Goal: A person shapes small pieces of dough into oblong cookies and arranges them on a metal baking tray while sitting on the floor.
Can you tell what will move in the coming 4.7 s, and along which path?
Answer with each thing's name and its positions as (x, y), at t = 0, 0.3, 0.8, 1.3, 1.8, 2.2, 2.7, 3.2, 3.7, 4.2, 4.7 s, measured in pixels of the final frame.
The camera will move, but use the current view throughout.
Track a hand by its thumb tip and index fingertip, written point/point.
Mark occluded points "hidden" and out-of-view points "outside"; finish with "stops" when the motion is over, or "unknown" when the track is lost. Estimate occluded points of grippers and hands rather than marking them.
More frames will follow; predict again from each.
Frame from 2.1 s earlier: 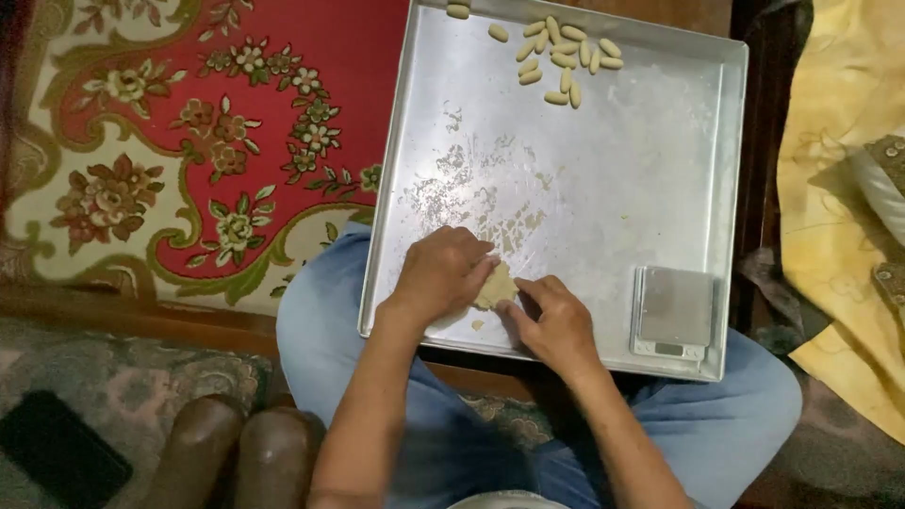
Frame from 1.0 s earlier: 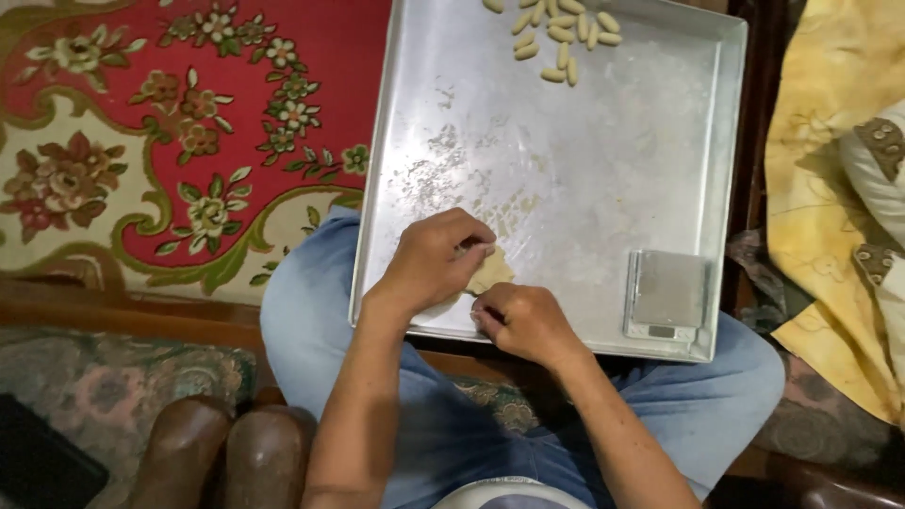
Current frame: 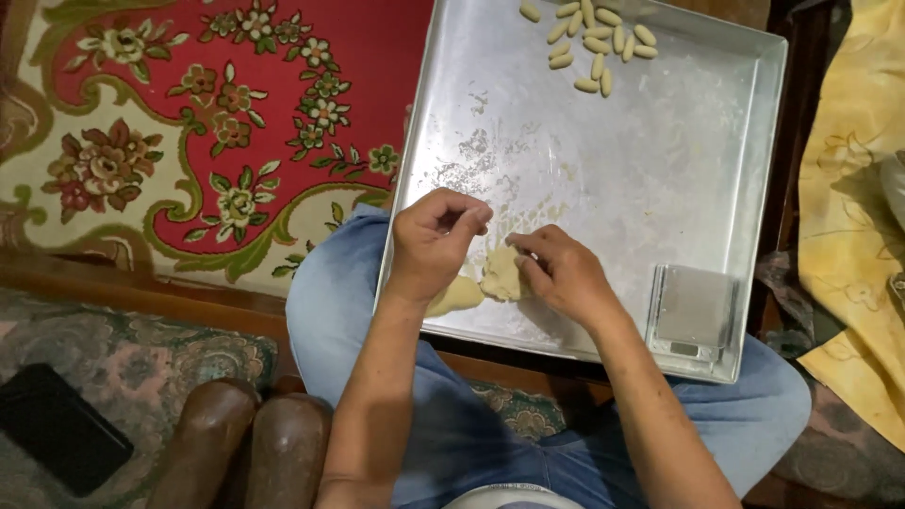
small dough piece: hidden hidden hidden (579, 242) (561, 252) (566, 256) (567, 255) (587, 257) (580, 267) (577, 271) (583, 257)
flattened ragged lump of dough: (503, 273) (495, 281) (504, 296) (527, 298) stops
left hand: (486, 210)/(489, 210) (490, 211)/(490, 208) (512, 270)/(522, 272) (526, 267)/(532, 264) (560, 265)/(559, 243) (560, 258)/(563, 253) (559, 253)/(563, 242) (573, 267)/(581, 256) (568, 268)/(571, 248) (567, 264)/(573, 257) (568, 260)/(575, 245)
right hand: (523, 264)/(513, 247) (527, 273)/(522, 256) (524, 264)/(530, 269) (582, 241)/(586, 235) (572, 261)/(578, 248) (567, 267)/(577, 253) (579, 269)/(581, 252) (597, 260)/(593, 254) (601, 262)/(591, 257) (568, 274)/(565, 281) (580, 269)/(589, 261)

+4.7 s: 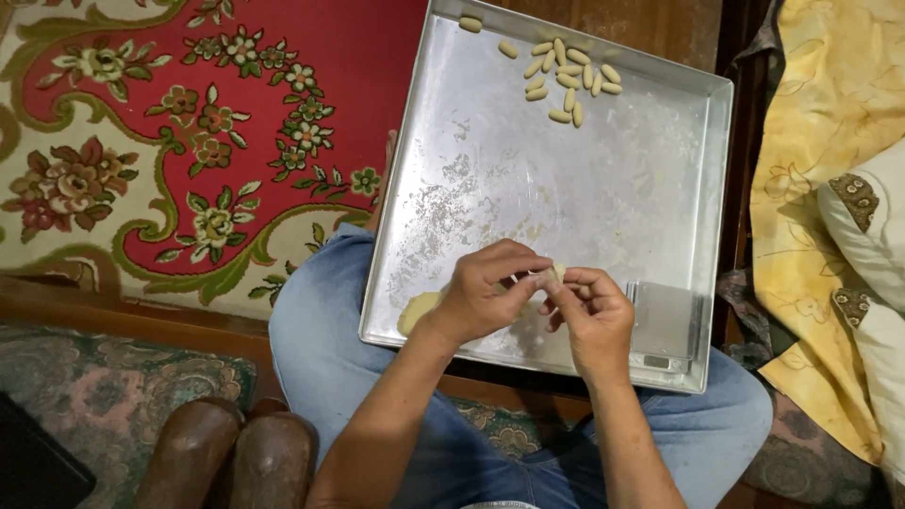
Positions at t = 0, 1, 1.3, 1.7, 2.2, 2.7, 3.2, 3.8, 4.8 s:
small dough piece: (556, 273) (556, 282) (560, 295) (555, 291) (549, 286) (555, 292) (554, 290) (565, 290) (590, 297)
left hand: (542, 275)/(548, 261) (551, 291)/(560, 281) (561, 301)/(569, 286) (552, 298)/(560, 282) (541, 282)/(548, 264) (543, 281)/(547, 274) (549, 299)/(552, 288) (557, 301)/(557, 289) (553, 287)/(564, 243)
right hand: (554, 285)/(561, 278) (561, 279)/(564, 275) (577, 276)/(569, 284) (557, 293)/(550, 298) (562, 299)/(546, 283) (546, 300)/(563, 267) (551, 300)/(560, 276) (586, 278)/(579, 301) (593, 303)/(598, 293)

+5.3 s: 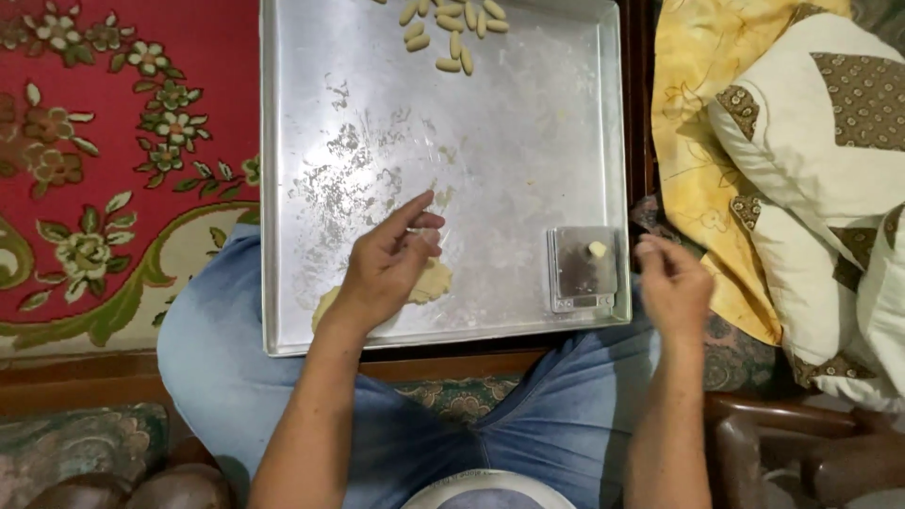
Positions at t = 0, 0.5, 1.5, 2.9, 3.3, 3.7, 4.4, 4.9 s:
small dough piece: (597, 249) (597, 249) (504, 272) (500, 274) (498, 281) (500, 278) (562, 267) (594, 261)
left hand: (430, 237)/(434, 196) (422, 233)/(425, 197) (487, 280)/(493, 273) (488, 279)/(495, 275) (482, 275)/(491, 279) (483, 286)/(493, 270) (480, 274)/(487, 279) (430, 253)/(438, 249)
right hand: (644, 251)/(642, 240) (636, 253)/(635, 243) (507, 282)/(510, 268) (509, 280)/(511, 274) (491, 298)/(501, 268) (496, 288)/(504, 262) (496, 276)/(494, 275) (594, 273)/(603, 255)

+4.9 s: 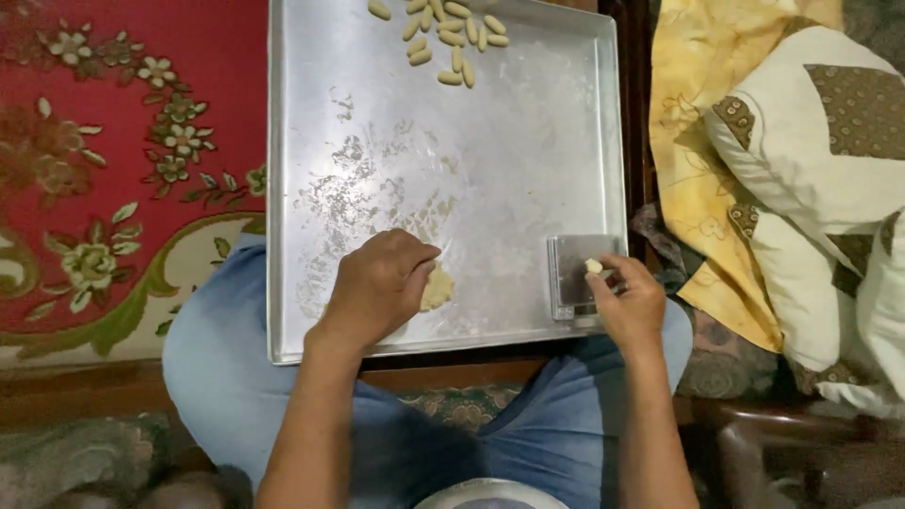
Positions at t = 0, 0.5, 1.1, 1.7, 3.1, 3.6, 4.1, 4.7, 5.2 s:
small dough piece: (593, 266) (612, 276) (519, 290) (497, 274) (484, 251) (494, 258) (476, 251) stops
left hand: (428, 261)/(435, 257) (419, 276)/(419, 277) (474, 300)/(485, 287) (397, 277)/(413, 270) (482, 259)/(485, 258) (491, 266)/(500, 255) (478, 254)/(484, 244) (477, 259)/(479, 231) (469, 251)/(473, 247)
right hand: (592, 278)/(601, 260) (634, 280)/(632, 265) (525, 297)/(526, 282) (507, 274)/(505, 262) (490, 255)/(480, 257) (501, 245)/(490, 251) (480, 261)/(473, 248) (480, 257)/(470, 243) (480, 250)/(471, 246)

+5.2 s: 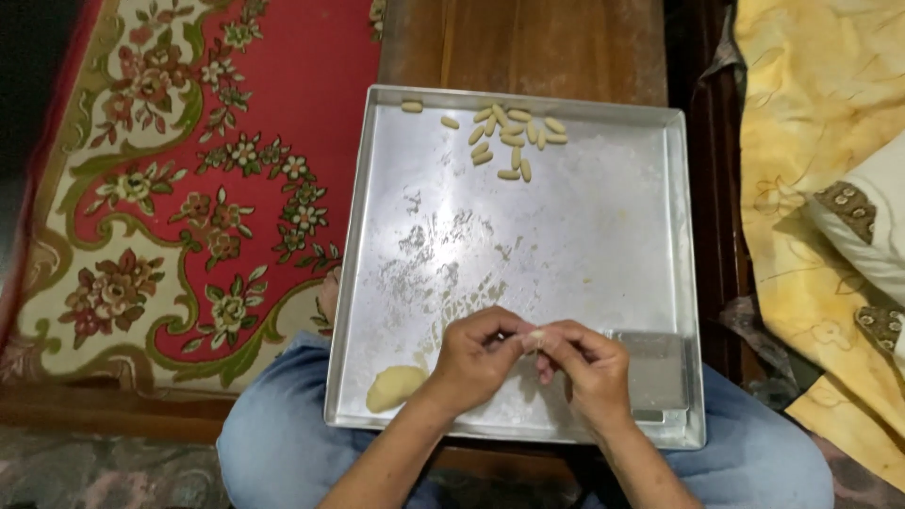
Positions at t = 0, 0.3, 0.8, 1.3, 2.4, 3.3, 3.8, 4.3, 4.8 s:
left hand: (528, 343)/(532, 339) (526, 340)/(532, 325) (524, 339)/(537, 337) (523, 345)/(537, 327) (527, 334)/(532, 327) (529, 330)/(539, 326) (527, 338)/(542, 332) (528, 333)/(546, 330) (532, 335)/(543, 325)
right hand: (545, 340)/(536, 335) (544, 348)/(539, 332) (540, 352)/(540, 331) (531, 349)/(542, 338) (537, 346)/(545, 332) (534, 344)/(546, 325) stops

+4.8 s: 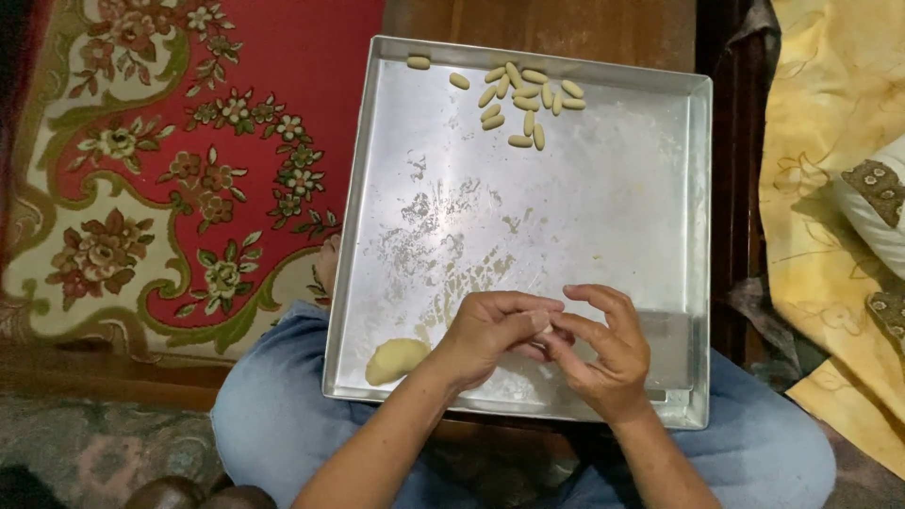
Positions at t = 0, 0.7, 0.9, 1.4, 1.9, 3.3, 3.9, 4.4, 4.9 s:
small dough piece: (543, 324) (540, 325) (543, 321) (549, 317) (549, 316) (547, 318) (539, 314) (528, 312) (546, 317)
left hand: (545, 316)/(557, 306) (543, 325)/(552, 299) (536, 303)/(551, 307) (546, 320)/(550, 300) (542, 332)/(548, 308) (537, 314)/(555, 302) (547, 329)/(553, 290) (541, 319)/(536, 307) (542, 323)/(548, 311)
right hand: (542, 329)/(553, 320) (543, 326)/(549, 317) (544, 326)/(552, 315) (544, 322)/(555, 307) (554, 321)/(559, 314) (552, 328)/(555, 323) (561, 331)/(553, 321) (559, 336)/(557, 294) (553, 320)/(562, 300)

